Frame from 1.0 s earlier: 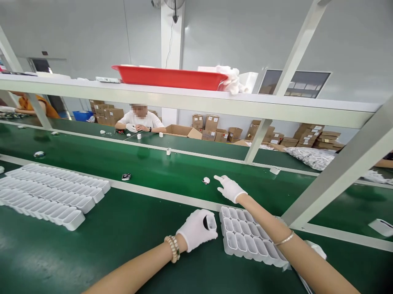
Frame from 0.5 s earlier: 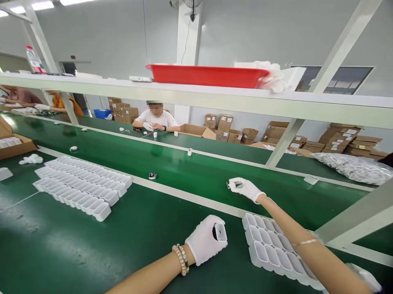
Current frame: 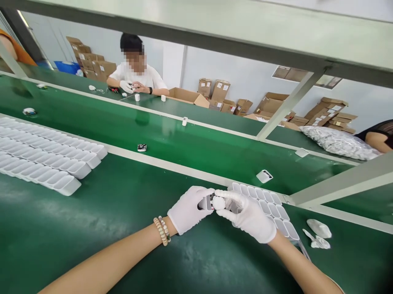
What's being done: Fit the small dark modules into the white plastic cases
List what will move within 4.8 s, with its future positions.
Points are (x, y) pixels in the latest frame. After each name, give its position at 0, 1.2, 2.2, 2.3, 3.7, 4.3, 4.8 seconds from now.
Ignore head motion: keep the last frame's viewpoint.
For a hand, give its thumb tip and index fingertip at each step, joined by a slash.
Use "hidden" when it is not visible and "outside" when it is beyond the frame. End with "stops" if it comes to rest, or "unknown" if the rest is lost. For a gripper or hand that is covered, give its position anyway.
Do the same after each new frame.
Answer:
white plastic case: (206, 203) (205, 203) (209, 208) (211, 209) (263, 251) (279, 238) (281, 215)
small dark module with white cap: (218, 203) (216, 204) (213, 206) (213, 207) (238, 238) (257, 227) (268, 211)
left hand: (209, 212)/(215, 195) (209, 213)/(214, 200) (208, 214)/(210, 198) (207, 214)/(210, 199) (214, 252)/(214, 225) (217, 222)/(218, 203) (233, 231)/(227, 234)
right hand: (217, 213)/(213, 198) (217, 213)/(212, 200) (205, 220)/(202, 202) (205, 219)/(201, 203) (213, 213)/(212, 220) (214, 217)/(205, 213) (241, 170)/(241, 166)

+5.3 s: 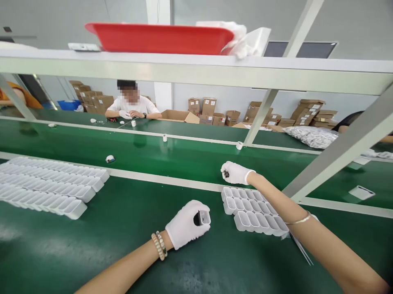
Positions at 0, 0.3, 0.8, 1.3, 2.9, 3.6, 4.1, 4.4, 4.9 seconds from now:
white plastic case: (204, 217) (194, 209) (194, 206) (193, 206) (234, 185) (226, 179) (223, 177) stops
small dark module with white cap: (226, 173) (212, 200) (205, 206) (203, 206) (231, 191) (228, 180) (226, 174) stops
white plastic case: (230, 205) (230, 205) (230, 205) (230, 205) (230, 205) (214, 224) (215, 226) (211, 220) (206, 214)
small dark module with white cap: (110, 158) (110, 158) (110, 158) (110, 158) (110, 158) (110, 158) (146, 171) (127, 176) (199, 195)
left hand: (206, 227)/(209, 215) (205, 221)/(206, 210) (207, 220)/(207, 207) (208, 219)/(207, 212) (207, 229)/(210, 203) (220, 238)/(215, 237) (225, 245)/(222, 223) (223, 238)/(217, 223) (212, 226)/(212, 211)
right hand: (218, 175)/(218, 172) (220, 207)/(213, 192) (216, 220)/(211, 204) (216, 220)/(211, 205) (226, 182)/(227, 186) unknown

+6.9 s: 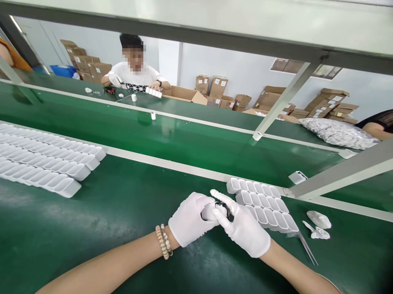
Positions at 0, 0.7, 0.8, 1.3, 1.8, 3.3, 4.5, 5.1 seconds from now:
white plastic case: (209, 212) (208, 210) (206, 206) (204, 204) (203, 205) (218, 227) (215, 223) (215, 219)
small dark module with white cap: (220, 211) (221, 210) (218, 205) (212, 205) (212, 208) (227, 235) (224, 230) (225, 225)
left hand: (218, 219)/(217, 213) (217, 218)/(216, 209) (215, 216)/(212, 201) (213, 215)/(208, 199) (204, 216)/(209, 200) (218, 238)/(223, 221) (217, 239)/(225, 218) (218, 236)/(221, 208)
right hand: (213, 211)/(212, 191) (212, 214)/(214, 186) (211, 216)/(219, 184) (204, 224)/(212, 191) (199, 227)/(199, 213) (210, 232)/(201, 219) (209, 218)/(201, 216) (217, 212)/(201, 216)

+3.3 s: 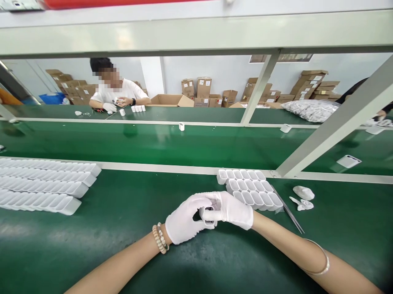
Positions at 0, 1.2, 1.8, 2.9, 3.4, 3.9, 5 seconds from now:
white plastic case: (209, 216) (208, 211) (208, 209) (206, 203) (206, 197) hidden (281, 163)
small dark module with white cap: (209, 217) (209, 214) (208, 209) (206, 203) (213, 195) hidden (283, 161)
left hand: (212, 226)/(214, 210) (212, 228)/(216, 207) (211, 224)/(212, 198) (212, 218)/(208, 197) (208, 208)/(204, 191) (202, 205)/(205, 195) (216, 236)/(216, 225)
right hand: (201, 220)/(193, 211) (200, 209)/(195, 209) (204, 201)/(193, 209) (202, 206)/(200, 189) (212, 197)/(208, 183) unknown

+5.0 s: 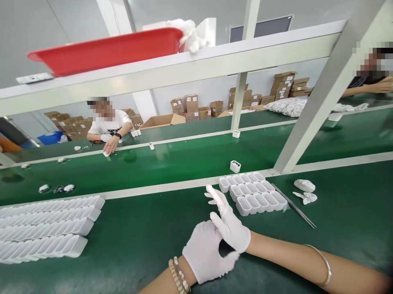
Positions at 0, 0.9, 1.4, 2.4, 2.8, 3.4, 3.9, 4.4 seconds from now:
left hand: (232, 250)/(230, 238) (255, 278)/(251, 278) unknown
right hand: (212, 215)/(211, 187) (225, 192)/(200, 187) (212, 213)/(200, 220) (213, 200)/(199, 198) (214, 198)/(199, 199) (219, 193)/(203, 192) (203, 218)/(199, 213) (198, 236)/(200, 249)

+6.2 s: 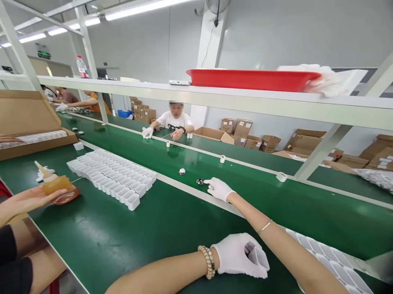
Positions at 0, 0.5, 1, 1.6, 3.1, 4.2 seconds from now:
white plastic case: (259, 258) (246, 235) (252, 240) (254, 244) (252, 240) hidden
small dark module with white cap: (211, 187) (227, 190) (285, 240) (282, 239) (272, 239) hidden
left hand: (270, 285)/(265, 267) (253, 252)/(249, 233) (253, 255)/(256, 232) (255, 261)/(259, 240) (253, 255)/(252, 233) outside/(298, 292)
right hand: (204, 189)/(203, 185) (222, 195)/(221, 190) (270, 258)/(258, 235) (272, 265)/(258, 242) (253, 264)/(249, 247) (285, 207)/(289, 204)

